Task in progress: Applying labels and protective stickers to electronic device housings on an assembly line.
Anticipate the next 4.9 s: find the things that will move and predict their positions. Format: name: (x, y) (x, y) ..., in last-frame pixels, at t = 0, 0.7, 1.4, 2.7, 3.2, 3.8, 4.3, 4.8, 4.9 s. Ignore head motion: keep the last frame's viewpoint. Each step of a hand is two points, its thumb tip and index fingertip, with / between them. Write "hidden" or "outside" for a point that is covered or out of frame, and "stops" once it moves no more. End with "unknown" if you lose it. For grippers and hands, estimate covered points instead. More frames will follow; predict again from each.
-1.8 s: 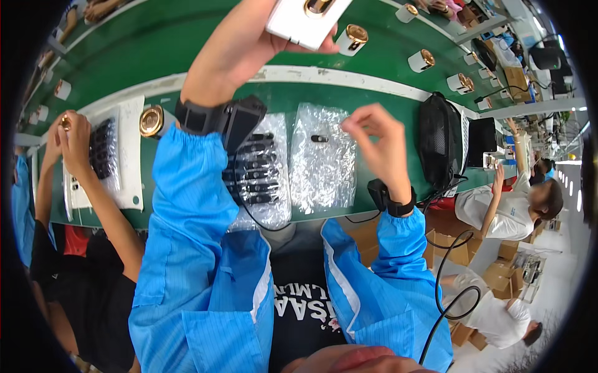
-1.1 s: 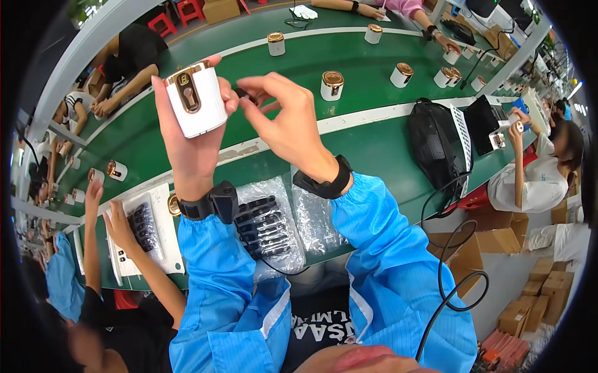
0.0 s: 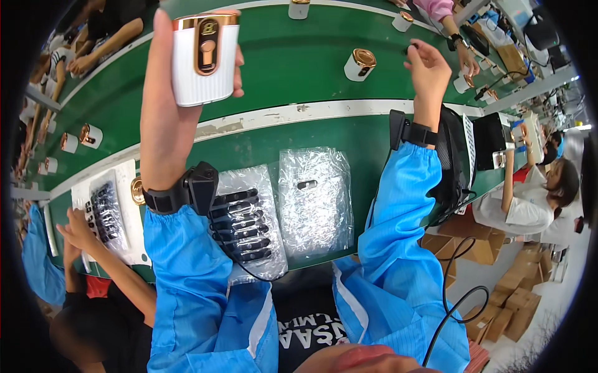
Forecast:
white device housing with gold top: (205, 59) (228, 57) (286, 78) (290, 80) (290, 82) (289, 83) (299, 63) (293, 57) (302, 56)
black oval sticker: (411, 48) (386, 54) (337, 58) (278, 72) (276, 75) (279, 77) (309, 54) (304, 59) (299, 58)
left hand: (153, 22)/(235, 15) (170, 18)/(254, 19) (210, 14)/(311, 37) (219, 11)/(304, 38) (226, 11)/(306, 40) (226, 13)/(306, 32) (283, 51)/(281, 25) (297, 68)/(281, 31) (299, 70)/(284, 31)
right hand: (409, 43)/(410, 38) (385, 52)/(383, 45) (357, 48)/(348, 18) (303, 73)/(298, 47) (297, 69)/(296, 43) (303, 66)/(303, 43) (308, 46)/(303, 10) (314, 36)/(303, 8) (316, 38)/(307, 8)

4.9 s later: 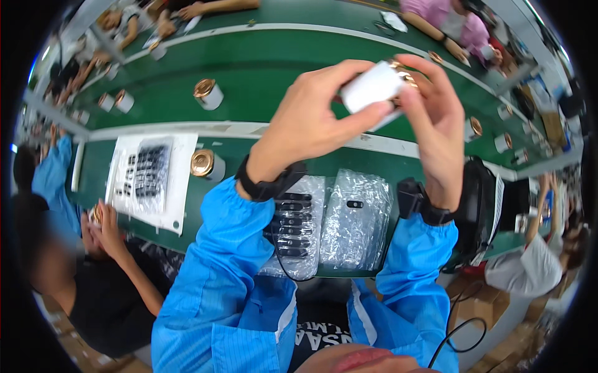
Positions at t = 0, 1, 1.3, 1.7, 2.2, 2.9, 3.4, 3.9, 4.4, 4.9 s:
white device housing with gold top: (377, 93) (362, 78) (493, 145) stops
black oval sticker: (386, 99) (356, 88) (359, 96) hidden hidden hidden hidden hidden hidden hidden
left hand: (387, 108)/(379, 73) (413, 229)/(410, 193) (409, 230)/(414, 193) (364, 76)/(391, 91) (347, 69)/(354, 63) (381, 101)/(366, 119) (407, 114)/(375, 124) (420, 119)/(394, 127) (419, 121)/(397, 129) (413, 109)/(407, 132)
right hand: (404, 88)/(399, 60) (358, 82)/(358, 63) (358, 76)/(358, 54) (380, 119)/(380, 90) (399, 100)/(393, 83) (361, 102)/(370, 99) (379, 96)/(379, 101) (403, 104)/(394, 96) (408, 107)/(400, 96) (395, 107)/(393, 104)

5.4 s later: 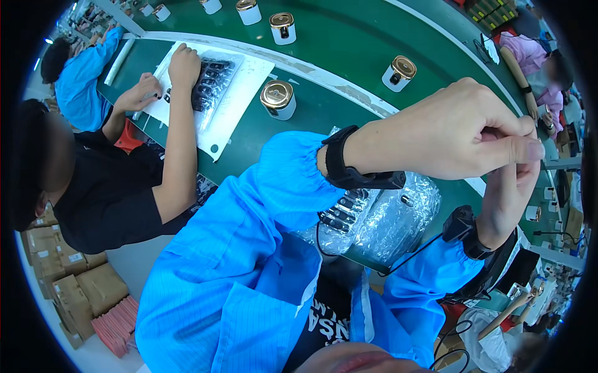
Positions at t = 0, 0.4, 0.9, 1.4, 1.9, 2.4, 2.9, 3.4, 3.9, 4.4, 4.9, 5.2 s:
white device housing with gold top: (278, 99) (278, 99) (278, 99) (278, 99) (278, 99) (278, 99) (279, 101) (282, 92) (283, 62) (311, 38) (329, 45) (329, 45)
white device housing with gold top: (282, 28) (282, 28) (282, 28) (282, 28) (316, 37) (379, 59) stops
left hand: (532, 157)/(510, 167) (525, 134)/(505, 149) (513, 112)/(496, 128) (467, 284)/(463, 237) (449, 309)/(464, 258) (450, 315)/(469, 265) (449, 307)/(464, 262) (447, 309)/(471, 271) (434, 317)/(469, 263) (420, 316)/(452, 273) (477, 196)/(471, 187) (463, 99)/(464, 114)
right hand: (504, 143)/(499, 128) (494, 122)/(492, 115) (482, 115)/(484, 111) (426, 86)/(434, 71) (323, 53)/(313, 18) (321, 47)/(302, 17) (287, 103)/(264, 83) (281, 69)/(270, 69) (276, 43)/(270, 40) (301, 38)/(297, 14) (393, 66)/(398, 40) (451, 121)/(459, 100)

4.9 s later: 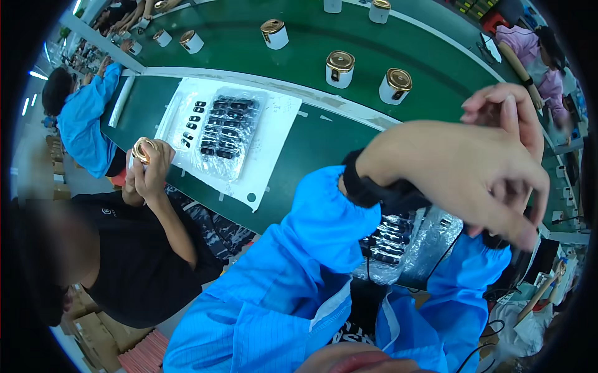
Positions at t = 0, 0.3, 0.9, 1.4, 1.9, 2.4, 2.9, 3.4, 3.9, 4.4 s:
white device housing with gold top: (274, 34) (274, 34) (274, 34) (274, 34) (274, 34) (274, 34) (274, 34) (330, 43) (362, 33) (479, 82)
black oval sticker: (450, 225) (450, 225) (445, 224) hidden hidden hidden hidden (522, 108) (516, 108) (530, 138)
left hand: (527, 245)/(518, 229) (517, 158)/(512, 164) (440, 204)/(441, 205) (446, 204)/(445, 203) (508, 177)/(496, 172) (499, 123)/(486, 126) (395, 42)/(387, 31) (343, 47)/(319, 25) (377, 35)/(353, 10) (490, 102)/(490, 48)
right hand: (459, 125)/(459, 93) (490, 155)/(491, 129) (445, 233)/(450, 223) (446, 231)/(452, 226) (506, 176)/(508, 175) (497, 127)/(497, 112) (527, 110)/(526, 98) (512, 109)/(515, 99) (507, 110)/(512, 98) (529, 132)/(530, 117)

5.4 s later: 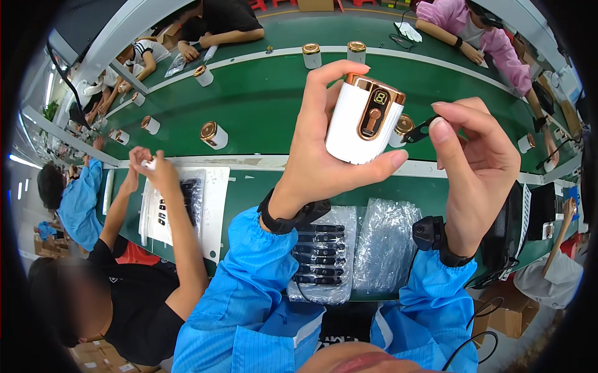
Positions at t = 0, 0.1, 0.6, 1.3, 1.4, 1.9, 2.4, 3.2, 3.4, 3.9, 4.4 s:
white device housing with gold top: (364, 119) (363, 118) (365, 118) (368, 120) (370, 121) (372, 123) (374, 122) (375, 119) (372, 110) (393, 90) (479, 140)
black oval sticker: (420, 131) (420, 127) (415, 123) (419, 118) (418, 117) (389, 123) (389, 125) (394, 126) (390, 119) (384, 105) hidden
left hand: (399, 164)/(362, 64) (399, 159)/(359, 61) (398, 158)/(361, 63) (399, 159)/(366, 65) (399, 160)/(369, 66) (397, 157)/(376, 69) unknown
right hand: (434, 123)/(435, 102) (433, 120)/(433, 100) (428, 119)/(428, 98) (430, 112)/(430, 92) (430, 112)/(430, 92) (402, 126)/(404, 103) (401, 125)/(402, 105) (397, 110)/(385, 75) (398, 106)/(391, 71) (394, 97)/(394, 68) (383, 101)/(385, 76)

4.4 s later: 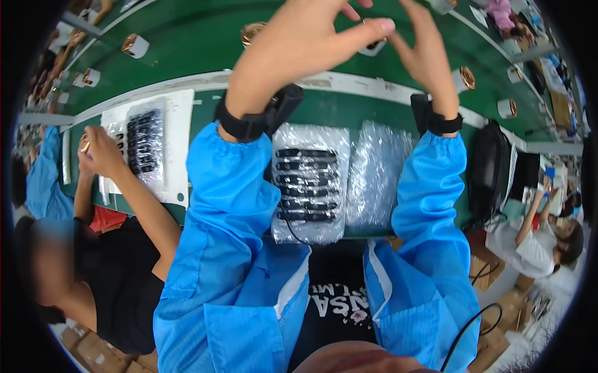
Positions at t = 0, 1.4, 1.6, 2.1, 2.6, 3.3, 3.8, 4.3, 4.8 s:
stack of plastic sheets with black stickers: (307, 185) (315, 184) (306, 187) (290, 185) (291, 184) (285, 182) (282, 183) (301, 197) (281, 180)
stack of clear plastic sheets: (377, 177) (387, 183) (378, 181) (342, 164) (345, 175) (313, 171) (304, 183) (338, 194) (354, 188)
left hand: (405, 12)/outside (335, 196)/(326, 155) (319, 199)/(300, 153) (301, 196)/(279, 152) (300, 194)/(277, 149) (288, 194)/(277, 152) (289, 197)/(276, 153) (320, 213)/(297, 163) (263, 184)/(264, 159)
right hand: (395, 18)/outside (400, 179)/(402, 152) (395, 179)/(392, 149) (360, 167)/(361, 148) (372, 174)/(365, 154) (320, 176)/(313, 162) (327, 179)/(315, 164) (345, 179)/(326, 168) (378, 176)/(366, 162)

